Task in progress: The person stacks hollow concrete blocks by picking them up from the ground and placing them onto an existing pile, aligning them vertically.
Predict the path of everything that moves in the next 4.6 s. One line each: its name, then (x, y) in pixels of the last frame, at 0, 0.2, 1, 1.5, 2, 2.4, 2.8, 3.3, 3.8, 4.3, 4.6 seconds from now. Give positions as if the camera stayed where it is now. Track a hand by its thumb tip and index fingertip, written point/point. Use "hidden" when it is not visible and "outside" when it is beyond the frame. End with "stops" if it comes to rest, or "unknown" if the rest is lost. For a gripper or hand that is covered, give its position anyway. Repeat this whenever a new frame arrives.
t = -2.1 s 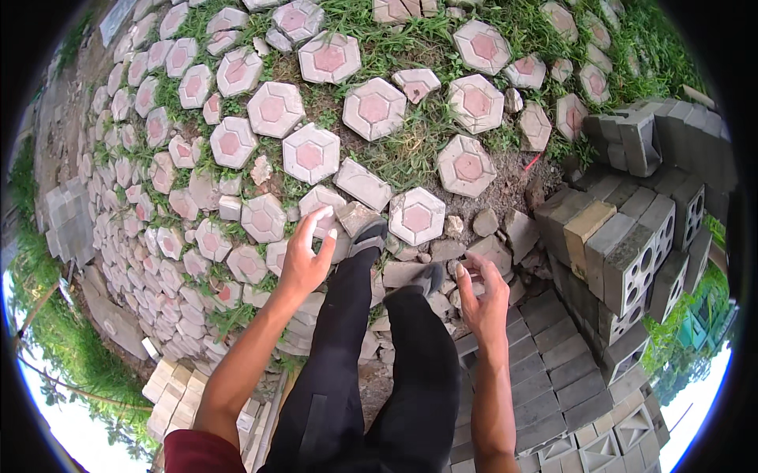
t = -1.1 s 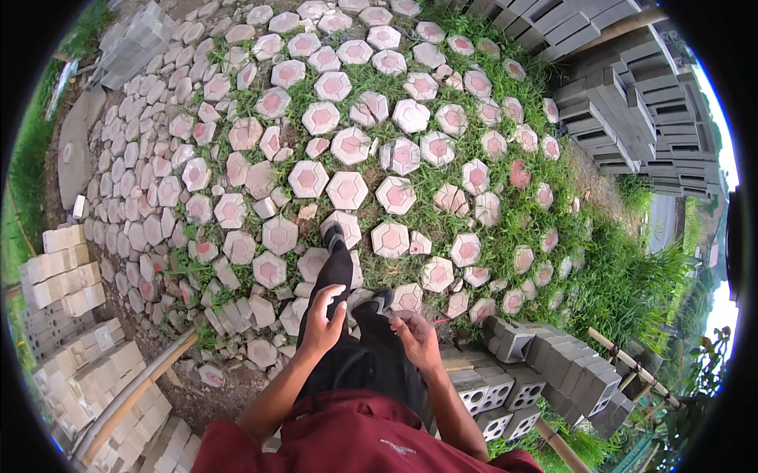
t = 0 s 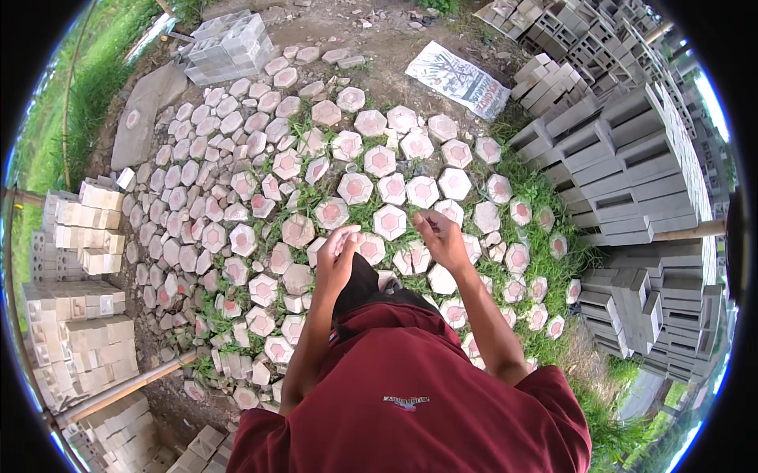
left hand: (355, 238)/(358, 232) (339, 212)/(343, 210) (337, 32)/(339, 34) (325, 5)/(326, 8) outside outside outside outside outside outside outside
right hand: (419, 222)/(418, 222) (404, 185)/(403, 185) (377, 30)/(377, 32) outside outside outside outside outside outside outside outside

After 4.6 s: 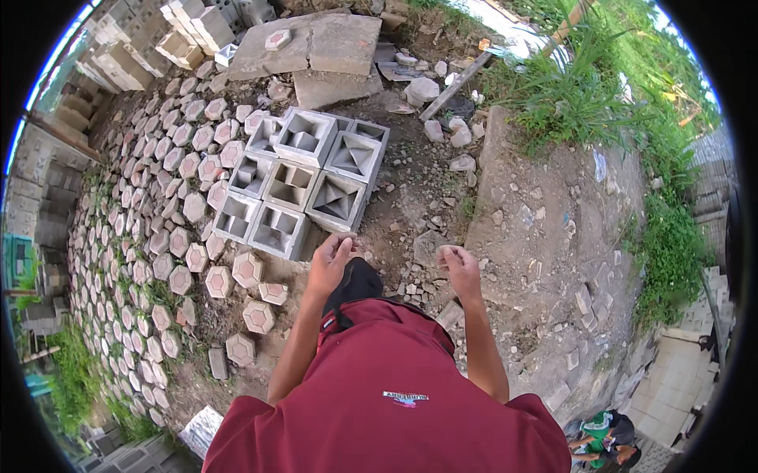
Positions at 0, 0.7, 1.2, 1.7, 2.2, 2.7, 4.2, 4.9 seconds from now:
square grey hollow concrete block: (304, 135) (304, 135) (312, 141) (310, 142) (310, 144) (314, 143) (400, 323) (291, 375)
left hand: (351, 241)/(357, 238) (304, 147)/(303, 151) (295, 156)/(290, 168) (300, 155)/(294, 166) (300, 155)/(294, 166) (300, 156)/(297, 167) (448, 365)/(414, 350) (328, 424)/(311, 407)
right hand: (447, 249)/(443, 250) (360, 114)/(362, 118) (311, 130)/(314, 118) (318, 129)/(317, 122) (321, 129)/(319, 123) (320, 126)/(314, 122) (335, 316)/(355, 334) (235, 354)/(253, 368)

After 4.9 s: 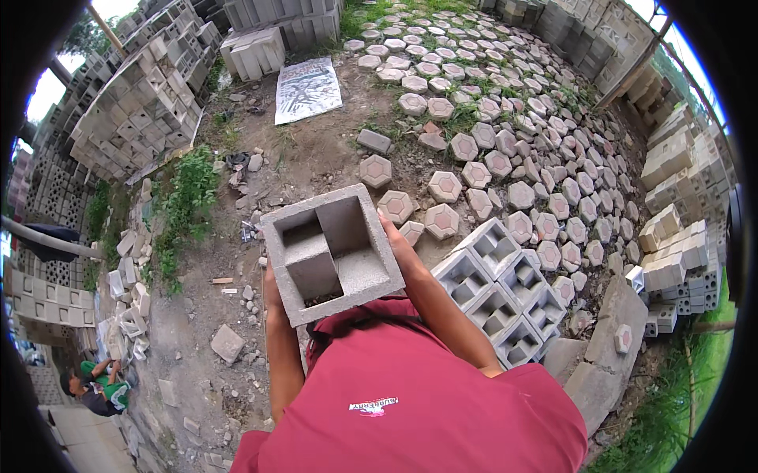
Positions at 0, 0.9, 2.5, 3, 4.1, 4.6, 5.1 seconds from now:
square grey hollow concrete block: (332, 253) (385, 103) outside outside outside outside outside
left hand: (268, 254)/(292, 245) (348, 84)/(365, 93) outside outside outside outside outside
right hand: (380, 215)/(357, 219) (439, 92)/(416, 96) outside/(424, 1) outside outside outside outside

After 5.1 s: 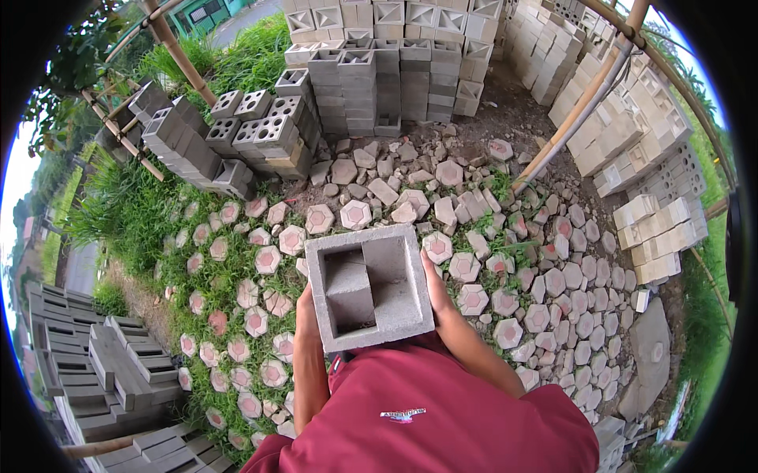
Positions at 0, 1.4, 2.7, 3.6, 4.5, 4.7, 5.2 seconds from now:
square grey hollow concrete block: (370, 287) (392, 141) (397, 124) (387, 123) stops
left hand: (313, 277)/(331, 272) (369, 133)/(376, 145) (377, 134)/(382, 132) (370, 135)/(371, 133) (377, 141)/(379, 146) (370, 155)/(371, 158) (375, 183)/(373, 185)
right hand: (425, 250)/(396, 252) (418, 145)/(416, 149) (411, 122)/(410, 124) (396, 121)/(398, 123) (396, 119)/(390, 118) (382, 128)/(375, 127) (363, 138)/(355, 143)

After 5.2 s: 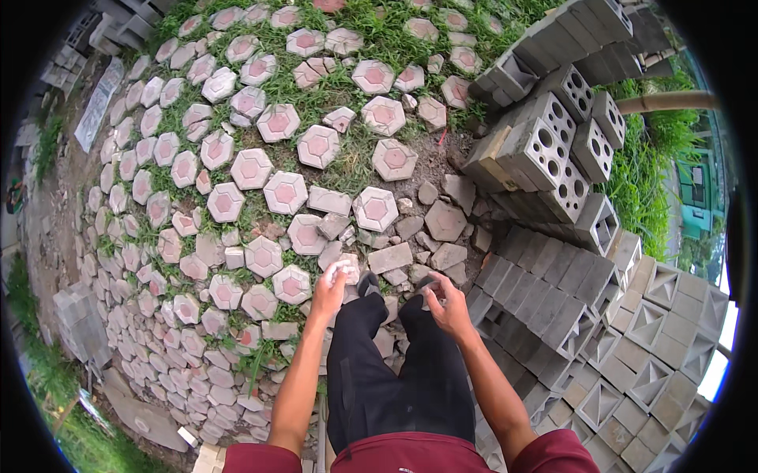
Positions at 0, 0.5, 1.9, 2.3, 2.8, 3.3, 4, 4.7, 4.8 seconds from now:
left hand: (343, 268)/(349, 262) (204, 205)/(217, 197) (40, 218)/(45, 217) (33, 207)/(38, 208) (26, 206)/(30, 208) unknown
right hand: (428, 290)/(431, 272) (269, 146)/(265, 131) (47, 160)/(49, 157) (35, 164)/(36, 164) (26, 179)/(28, 178) unknown

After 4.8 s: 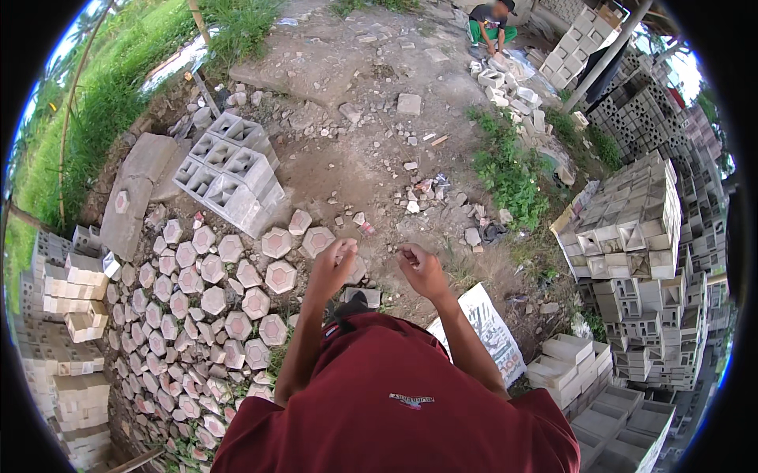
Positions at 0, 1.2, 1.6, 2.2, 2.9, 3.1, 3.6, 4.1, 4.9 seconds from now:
square grey hollow concrete block: (244, 167) (244, 167) (244, 167) (244, 167) (244, 167) (244, 167) (256, 173) (255, 171) (243, 129)
left hand: (352, 251)/(351, 245) (346, 132)/(346, 134) (277, 111)/(277, 114) (239, 141)/(241, 143) (235, 150)/(237, 152) (248, 165)/(253, 166) (263, 194)/(271, 193) (261, 188)/(260, 186) (269, 143)/(250, 144)
right hand: (400, 259)/(402, 249) (376, 114)/(374, 113) (300, 100)/(298, 102) (246, 112)/(246, 117) (219, 129)/(224, 131) (240, 146)/(244, 146) (254, 158)/(257, 154) (255, 158)/(253, 159) (236, 109)/(228, 117)

